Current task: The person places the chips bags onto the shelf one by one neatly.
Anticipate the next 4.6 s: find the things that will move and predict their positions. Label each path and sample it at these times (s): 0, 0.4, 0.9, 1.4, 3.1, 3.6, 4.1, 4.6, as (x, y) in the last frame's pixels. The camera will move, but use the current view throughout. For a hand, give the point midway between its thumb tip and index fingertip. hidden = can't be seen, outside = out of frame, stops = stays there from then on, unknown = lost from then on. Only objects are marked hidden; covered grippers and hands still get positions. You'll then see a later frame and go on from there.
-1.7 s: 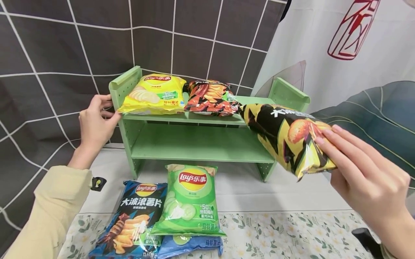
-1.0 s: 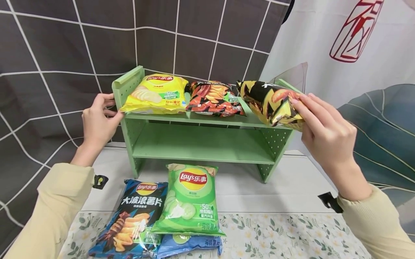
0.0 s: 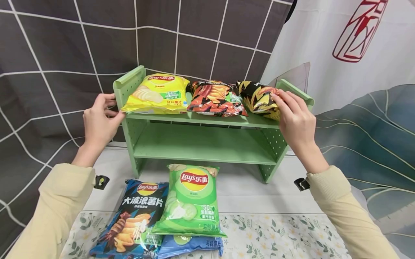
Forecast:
black and yellow chips bag: (261, 99) (260, 101) (264, 102) (263, 101) (271, 104) stops
right hand: (281, 99) (274, 106) (267, 112) (268, 111) (226, 157) (201, 195) (191, 217) (189, 226)

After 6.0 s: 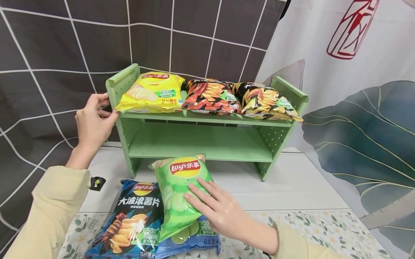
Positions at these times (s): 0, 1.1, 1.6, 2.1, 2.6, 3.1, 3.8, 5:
green Lay's chips bag: (184, 194) (172, 157) (168, 151) (162, 144) (159, 139) stops
right hand: (199, 201) (180, 165) (174, 169) (169, 161) (166, 155) (163, 153) (158, 154) (181, 203)

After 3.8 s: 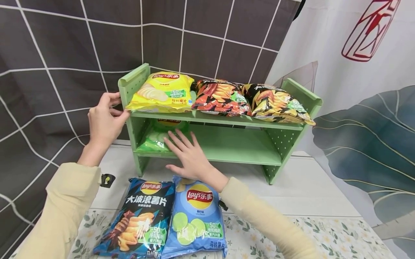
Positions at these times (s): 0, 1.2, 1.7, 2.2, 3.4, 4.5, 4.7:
light blue Lay's chips bag: (196, 216) (196, 216) (196, 216) (199, 216) (201, 214) (208, 208) (210, 210)
right hand: (167, 153) (189, 203) (198, 229) (198, 238) (201, 230) (215, 216) (219, 212)

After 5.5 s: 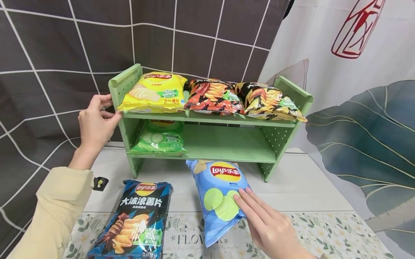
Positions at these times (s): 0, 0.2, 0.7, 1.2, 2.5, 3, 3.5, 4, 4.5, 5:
light blue Lay's chips bag: (220, 196) (223, 187) (223, 166) (217, 165) (210, 148) (208, 144) stops
right hand: (244, 206) (249, 198) (241, 175) (228, 175) (224, 162) (220, 156) (217, 151) (211, 153) (210, 153) (204, 156)

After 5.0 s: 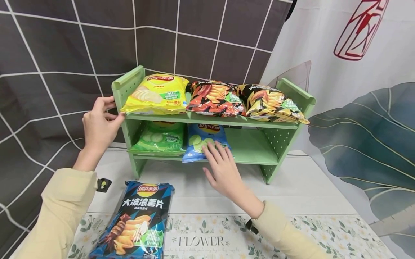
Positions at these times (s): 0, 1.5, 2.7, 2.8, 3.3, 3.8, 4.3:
black and blue chips bag: (137, 219) (137, 219) (143, 219) (143, 219) (146, 218) (153, 224) (171, 222)
right hand: (206, 157) (140, 245) (144, 244) (144, 243) (149, 234) (158, 243) (179, 247)

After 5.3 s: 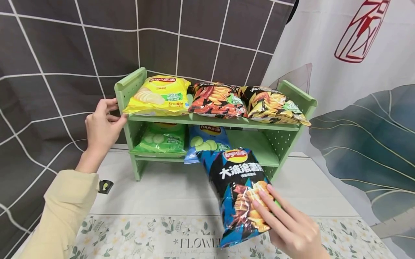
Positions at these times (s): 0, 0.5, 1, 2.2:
black and blue chips bag: (243, 193) (261, 163) (260, 158) (255, 147)
right hand: (266, 210) (282, 178) (278, 168) (270, 160)

